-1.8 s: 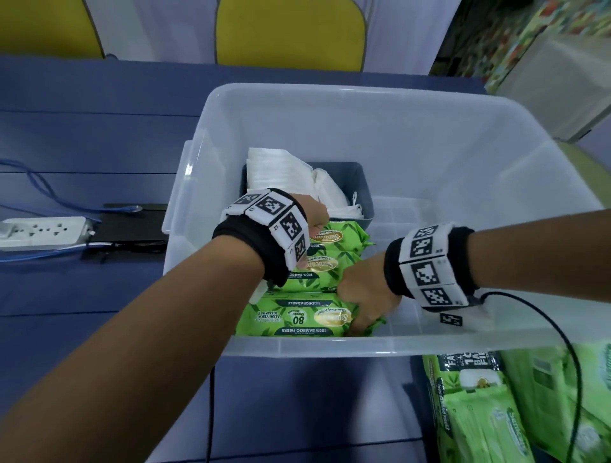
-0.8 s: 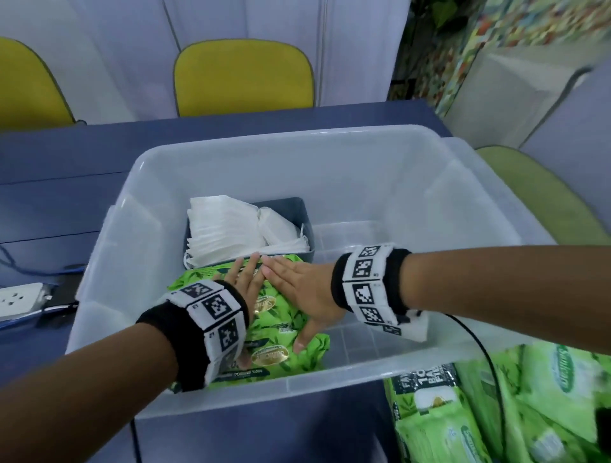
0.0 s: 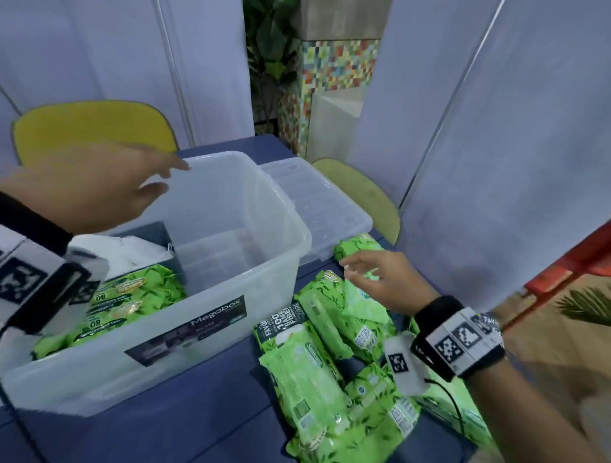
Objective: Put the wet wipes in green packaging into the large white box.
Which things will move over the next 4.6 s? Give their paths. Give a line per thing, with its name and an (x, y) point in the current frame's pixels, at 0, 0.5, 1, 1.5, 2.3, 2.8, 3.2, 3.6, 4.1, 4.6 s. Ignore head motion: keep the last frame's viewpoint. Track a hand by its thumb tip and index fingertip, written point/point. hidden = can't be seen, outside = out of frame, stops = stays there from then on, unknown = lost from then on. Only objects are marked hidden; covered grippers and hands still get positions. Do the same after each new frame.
large green wet wipes pack: (368, 420) (368, 452) (372, 421) (386, 407) (360, 365) (354, 379) (335, 382) (267, 408) (71, 300) (33, 45)
large green wet wipes pack: (449, 406) (449, 406) (449, 406) (449, 406) (452, 383) (502, 425) (434, 425) (347, 446) hidden (109, 120)
small light green wipes packet: hidden (477, 391) (454, 383) (369, 293) (365, 290) stops
left hand: (163, 189)/(187, 170) (380, 413)/(378, 377) (395, 451)/(384, 370) (399, 405)/(348, 322) (327, 322)/(345, 320) (318, 346)/(346, 355) (354, 362)/(314, 323) (290, 383)/(283, 343) (84, 279)/(151, 189) (88, 99)/(113, 88)
right hand: (348, 278)/(342, 271) (394, 391)/(395, 359) (446, 417)/(460, 359) (363, 306)/(380, 286) (421, 413)/(430, 345) (453, 390)/(453, 342) (362, 369)/(388, 286) (362, 391)/(324, 353) (265, 350)/(214, 269) (146, 157)/(134, 25)

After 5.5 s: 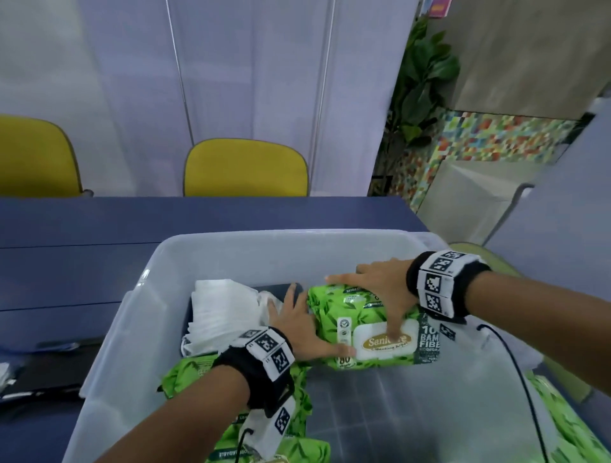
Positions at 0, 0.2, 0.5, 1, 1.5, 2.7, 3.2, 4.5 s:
large green wet wipes pack: (353, 301) (350, 316) (351, 313) (356, 329) (361, 345) stops
large green wet wipes pack: (382, 336) (369, 352) (366, 342) (366, 326) (358, 316) (351, 302) stops
left hand: (354, 355)/(329, 298) (341, 353)/(313, 335) (341, 337)/(316, 306) (338, 333)/(332, 289) (348, 335)/(340, 296) (350, 315)/(348, 298) outside outside
right hand: (389, 343)/(327, 276) (384, 356)/(327, 294) (381, 344)/(327, 295) (369, 307)/(342, 303) (348, 298)/(341, 290) (372, 295)/(359, 259) outside outside

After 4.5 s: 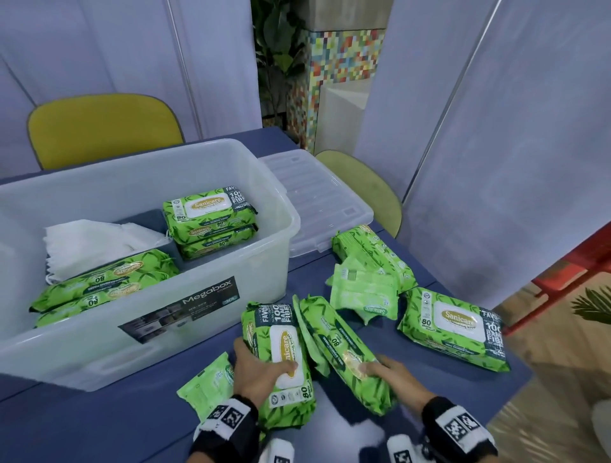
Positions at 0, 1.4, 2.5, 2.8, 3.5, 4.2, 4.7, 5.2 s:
large green wet wipes pack: (279, 361) (204, 288) (238, 235) (237, 243) (223, 251) (247, 281) hidden hidden
large green wet wipes pack: (346, 353) (357, 315) (249, 151) (256, 160) (252, 188) (283, 234) (258, 226) (259, 289)
left hand: (298, 370)/(258, 345) (188, 327)/(185, 244) (214, 237)/(218, 220) (221, 250)/(223, 224) (214, 242)/(213, 226) (237, 268)/(237, 267) (262, 221)/(261, 210) (249, 314)/(255, 252)
right hand: (349, 373)/(359, 363) (370, 335)/(356, 261) (255, 137)/(241, 131) (260, 146)/(247, 140) (253, 177)/(255, 173) (288, 222)/(289, 211) (265, 217)/(271, 208) (282, 314)/(285, 283)

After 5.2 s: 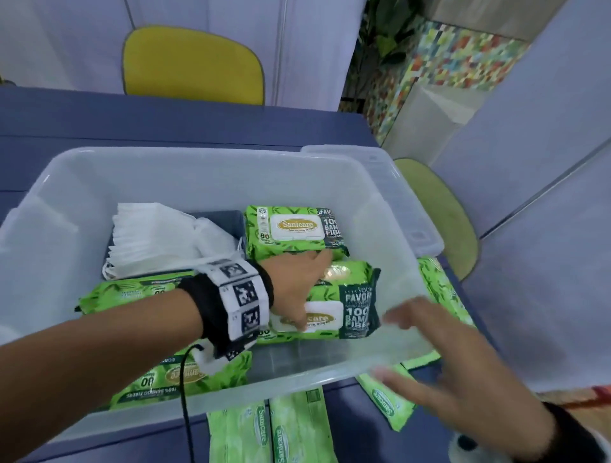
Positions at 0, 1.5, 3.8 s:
large green wet wipes pack: hidden (483, 395) (309, 324)
left hand: (305, 331)/(327, 262) outside (280, 290)/(309, 255)
right hand: (372, 377)/(377, 333) (507, 449)/(513, 365) (327, 350)/(300, 278)

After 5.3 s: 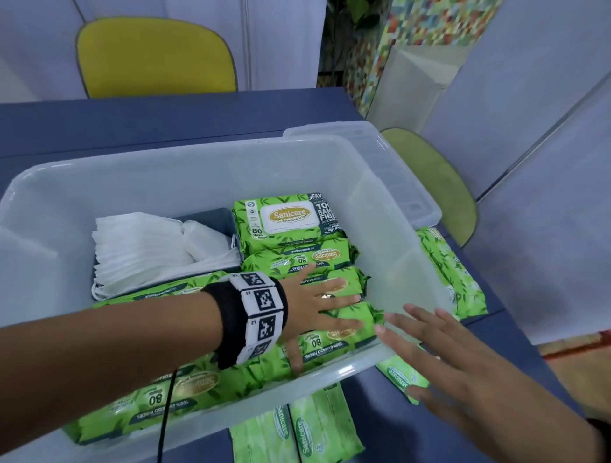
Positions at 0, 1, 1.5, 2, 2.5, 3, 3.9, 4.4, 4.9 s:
large green wet wipes pack: (320, 339) (306, 299) stops
large green wet wipes pack: (453, 274) (424, 251) (419, 253) (409, 257) (378, 268) (286, 181) (284, 197) (295, 198) (289, 203)
right hand: (405, 370)/(378, 322) (410, 270)/(440, 236) unknown

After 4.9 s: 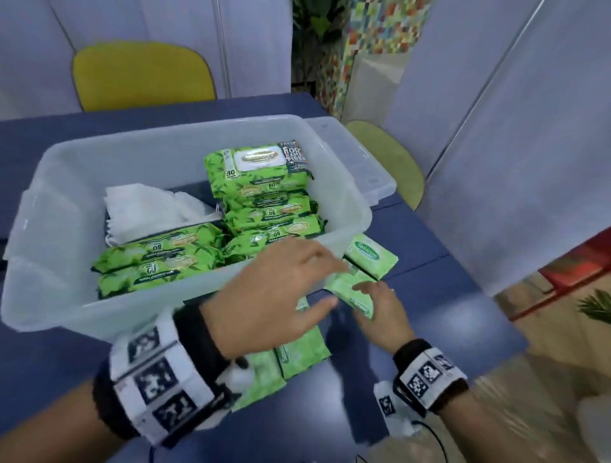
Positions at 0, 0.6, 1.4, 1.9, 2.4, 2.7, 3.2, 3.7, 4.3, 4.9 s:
small light green wipes packet: (351, 289) (355, 288) (340, 351) (291, 379) (295, 337) (310, 318) (339, 306) (336, 341) (261, 370) (238, 382)
small light green wipes packet: (370, 255) (370, 255) (370, 255) (370, 255) (367, 252) (364, 250) (390, 264) (346, 317) (251, 352) (223, 366)
left hand: (333, 302)/(344, 274) (271, 437)/(280, 401) (325, 370)/(308, 327) (294, 375)/(287, 361) (302, 329)/(288, 339) (314, 311)/(307, 314) (345, 290)/(327, 298) (330, 285)/(350, 302) (256, 343)/(248, 341) (229, 361)/(229, 357)
right hand: (352, 310)/(352, 290) (362, 341)/(362, 307) (344, 356)/(345, 342) (311, 352)/(309, 336) (369, 266)/(391, 242) (360, 272)/(377, 240) (388, 287)/(401, 266) (351, 348)/(345, 288) (290, 397)/(292, 317) (313, 373)/(291, 348)

